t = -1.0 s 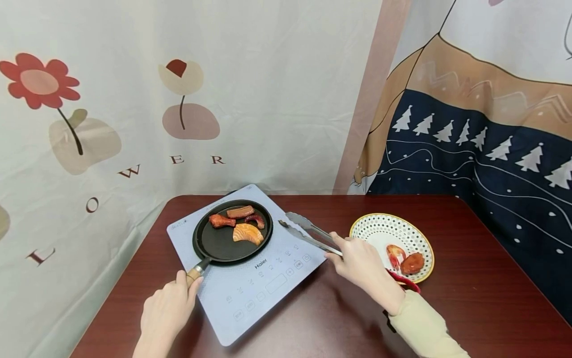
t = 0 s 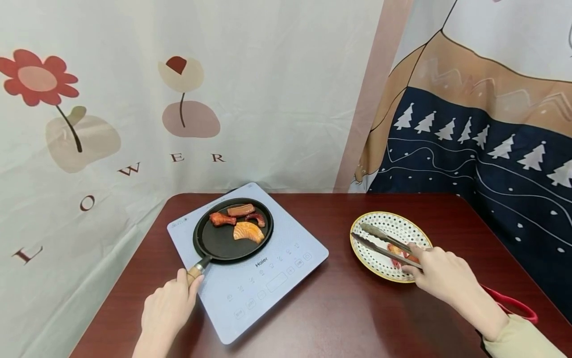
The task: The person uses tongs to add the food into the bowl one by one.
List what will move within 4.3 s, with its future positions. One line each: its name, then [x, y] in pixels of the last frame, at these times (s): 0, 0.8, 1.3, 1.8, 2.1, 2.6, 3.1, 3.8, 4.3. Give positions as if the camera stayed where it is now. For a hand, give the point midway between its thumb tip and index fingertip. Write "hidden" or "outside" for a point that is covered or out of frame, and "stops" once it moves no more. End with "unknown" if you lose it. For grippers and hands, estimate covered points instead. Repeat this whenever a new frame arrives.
metal tongs with red handle: [402, 254] [430, 267] [429, 266] [425, 265] [424, 263] [420, 255] [411, 248] [367, 234] [330, 235]
red and white crab claw: [396, 255] [396, 255] [394, 253] [394, 252] [394, 250] [390, 242] [382, 235] [339, 221] [302, 222]
right hand: [397, 262] [429, 275] [429, 275] [424, 275] [422, 274] [418, 267] [406, 257] [362, 240] [327, 240]

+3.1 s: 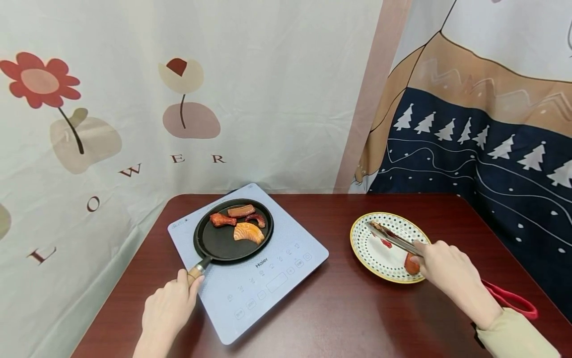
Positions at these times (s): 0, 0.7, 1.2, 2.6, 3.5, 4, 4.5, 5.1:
metal tongs with red handle: [411, 249] [367, 234] [329, 235] [268, 244] [265, 250] [280, 243] [316, 242] [374, 244]
red and white crab claw: [382, 236] [339, 221] [302, 222] [240, 242] [238, 247] stops
right hand: [406, 257] [361, 241] [327, 241] [267, 245] [261, 252] [276, 247] [312, 246] [370, 249]

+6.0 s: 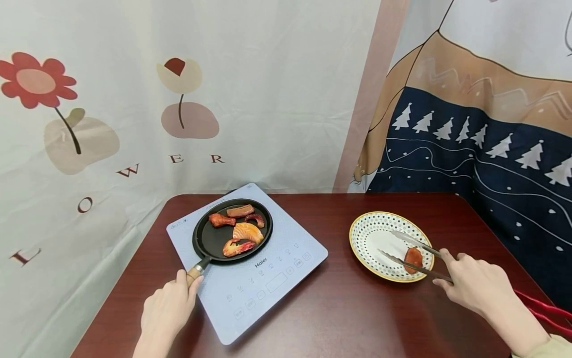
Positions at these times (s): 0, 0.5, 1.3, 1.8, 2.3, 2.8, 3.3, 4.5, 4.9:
metal tongs with red handle: [433, 263] [445, 271] [445, 271] [435, 266] [432, 259] [421, 250] [402, 242] [305, 229] [279, 232]
brown chicken wing: [413, 261] [413, 261] [407, 257] [401, 256] [396, 248] [386, 239] [367, 230] [263, 220] [238, 223]
right hand: [431, 268] [444, 280] [445, 286] [435, 274] [429, 267] [418, 258] [397, 250] [303, 235] [276, 237]

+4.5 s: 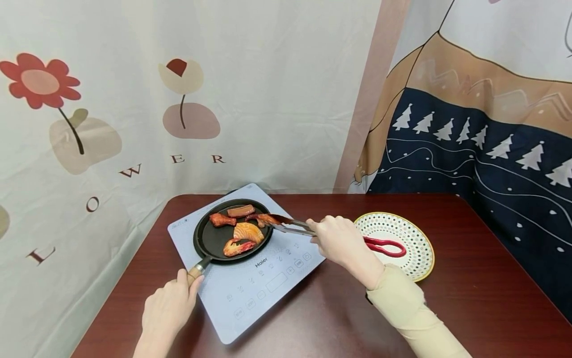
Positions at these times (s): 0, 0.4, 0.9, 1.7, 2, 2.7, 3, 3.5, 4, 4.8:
metal tongs with red handle: [305, 229] [279, 232] [255, 238] [240, 236] [242, 236] [256, 236] [264, 236] [295, 230] [347, 231] [404, 250]
brown chicken wing: [264, 220] [239, 223] [220, 234] [215, 235] stops
right hand: [303, 234] [276, 236] [255, 238] [239, 235] [242, 237] [250, 238] [259, 237] [289, 233] [340, 236] [400, 256]

